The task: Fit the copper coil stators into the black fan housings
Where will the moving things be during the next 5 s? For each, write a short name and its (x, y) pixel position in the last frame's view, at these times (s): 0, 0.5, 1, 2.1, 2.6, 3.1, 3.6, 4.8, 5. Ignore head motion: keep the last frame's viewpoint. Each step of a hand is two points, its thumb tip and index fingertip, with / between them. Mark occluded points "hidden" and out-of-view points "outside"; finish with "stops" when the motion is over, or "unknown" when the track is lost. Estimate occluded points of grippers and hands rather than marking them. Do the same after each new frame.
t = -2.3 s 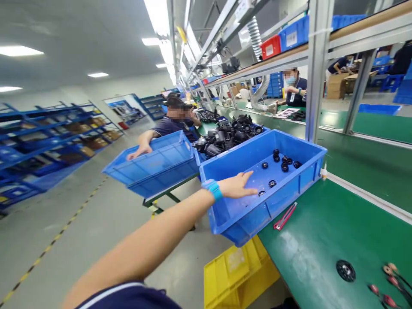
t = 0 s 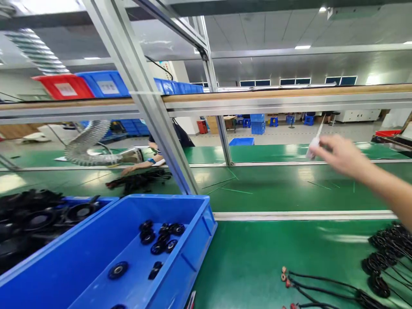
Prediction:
shallow blue plastic bin: (116, 253) outside outside outside outside outside outside outside outside
red utility knife: (191, 301) (191, 301) (191, 301) (231, 198) (231, 199) (228, 203) (237, 221) (230, 253) (244, 244)
pile of black fan housings: (160, 238) (155, 253) (148, 273) (169, 291) (176, 284) (184, 266) (193, 261) (241, 272) (248, 278)

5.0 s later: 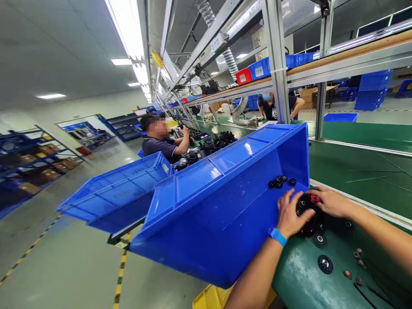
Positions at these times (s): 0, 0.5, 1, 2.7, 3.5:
shallow blue plastic bin: (229, 202) (214, 199) (231, 195) outside outside
red utility knife: (315, 198) (341, 173) (319, 161) outside outside
thin screwdriver: hidden hidden hidden (271, 259) (295, 268)
left hand: (312, 210)/(300, 191) (301, 186)/(298, 180) (250, 238)/(215, 250) unknown
right hand: (309, 201)/(308, 193) (327, 176)/(328, 170) (309, 168)/(312, 161) (263, 289)/(249, 283) (282, 303)/(272, 291)

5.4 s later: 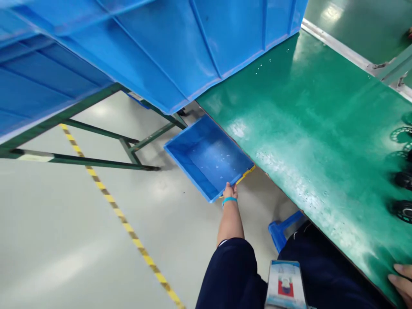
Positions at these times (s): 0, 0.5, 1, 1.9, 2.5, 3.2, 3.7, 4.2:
red utility knife: hidden hidden (403, 283) (386, 147) (408, 146) stops
pile of black fan housings: (404, 167) (404, 167) (404, 167) outside outside outside outside outside
small bundle of black stator cables: hidden hidden outside outside outside outside (394, 247) (394, 247)

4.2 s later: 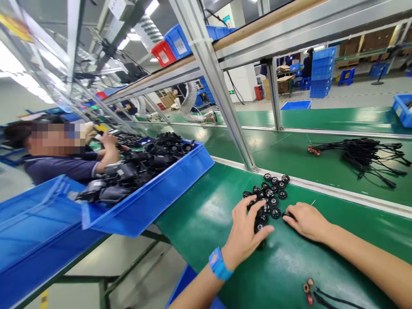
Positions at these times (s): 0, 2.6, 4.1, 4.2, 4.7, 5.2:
thin screwdriver: (312, 204) hidden (394, 277) (390, 275) (378, 267) (381, 270)
small bundle of black stator cables: (335, 300) outside outside stops
copper coil stator with black cable: hidden (317, 281) (331, 276) (331, 277) (333, 275) (334, 279)
left hand: (271, 224)/(266, 201) outside/(329, 283) (331, 266)/(330, 279) (334, 273)/(331, 278) (334, 281)/(333, 268) (336, 289)/(333, 281)
right hand: (287, 221)/(288, 212) outside (346, 289)/(337, 278) (345, 288)/(338, 281) (339, 286)/(336, 267) (342, 285)/(337, 273)

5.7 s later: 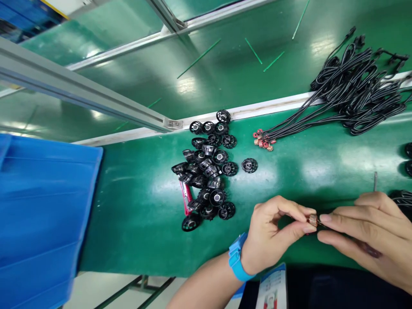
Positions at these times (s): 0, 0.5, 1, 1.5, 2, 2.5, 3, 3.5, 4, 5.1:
thin screwdriver: (375, 186) (373, 188) (357, 186) (359, 189) (361, 189) (363, 188) (357, 190) (354, 186) (353, 188) (351, 185)
copper coil stator with black cable: (313, 221) (312, 225) (316, 223) (310, 227) (310, 226) (309, 224) (308, 228) (316, 223) (317, 225) (314, 220)
left hand: (319, 231)/(308, 224) (315, 227)/(305, 212) (320, 237)/(311, 222) (307, 227)/(308, 201) (310, 235)/(307, 198) (309, 235)/(307, 199) (305, 239)/(309, 198) (317, 235)/(315, 227) (317, 232)/(311, 232) (317, 232)/(314, 221)
right hand: (325, 225)/(318, 218) (324, 224)/(314, 222) (326, 222)/(320, 222) (322, 224)/(314, 223) (324, 223)/(311, 221) (324, 224)/(311, 220) (321, 224)/(309, 225) (324, 223)/(317, 219) (324, 226)/(319, 224) (329, 220)/(325, 220)

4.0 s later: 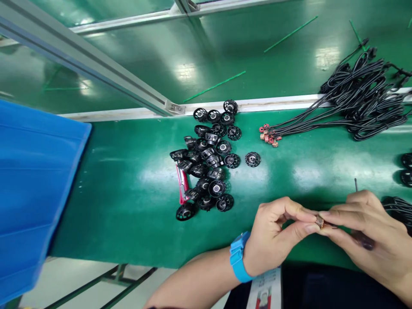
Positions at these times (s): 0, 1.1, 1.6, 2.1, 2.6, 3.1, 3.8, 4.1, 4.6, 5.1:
thin screwdriver: (357, 188) (355, 185) (358, 186) (385, 193) (384, 194) (352, 188) (357, 186) (360, 185) (362, 186) (364, 187)
copper coil stator with black cable: (319, 221) (317, 216) (319, 221) (320, 223) (314, 224) (323, 222) (318, 216) (319, 216) (322, 214) outside
left hand: (320, 227)/(313, 227) (320, 227)/(318, 216) (322, 232)/(318, 222) (323, 233)/(312, 222) (318, 228)/(309, 222) (327, 237)/(324, 223) (323, 221)/(312, 215) (326, 234)/(314, 216) (325, 231)/(318, 212) (261, 172)/(266, 157)
right hand: (324, 223)/(322, 219) (331, 217)/(327, 216) (325, 222)/(323, 216) (332, 223)/(323, 219) (334, 226)/(320, 224) (325, 223)/(323, 219) (326, 217)/(324, 213) (325, 220)/(323, 213) (328, 215)/(326, 216) outside

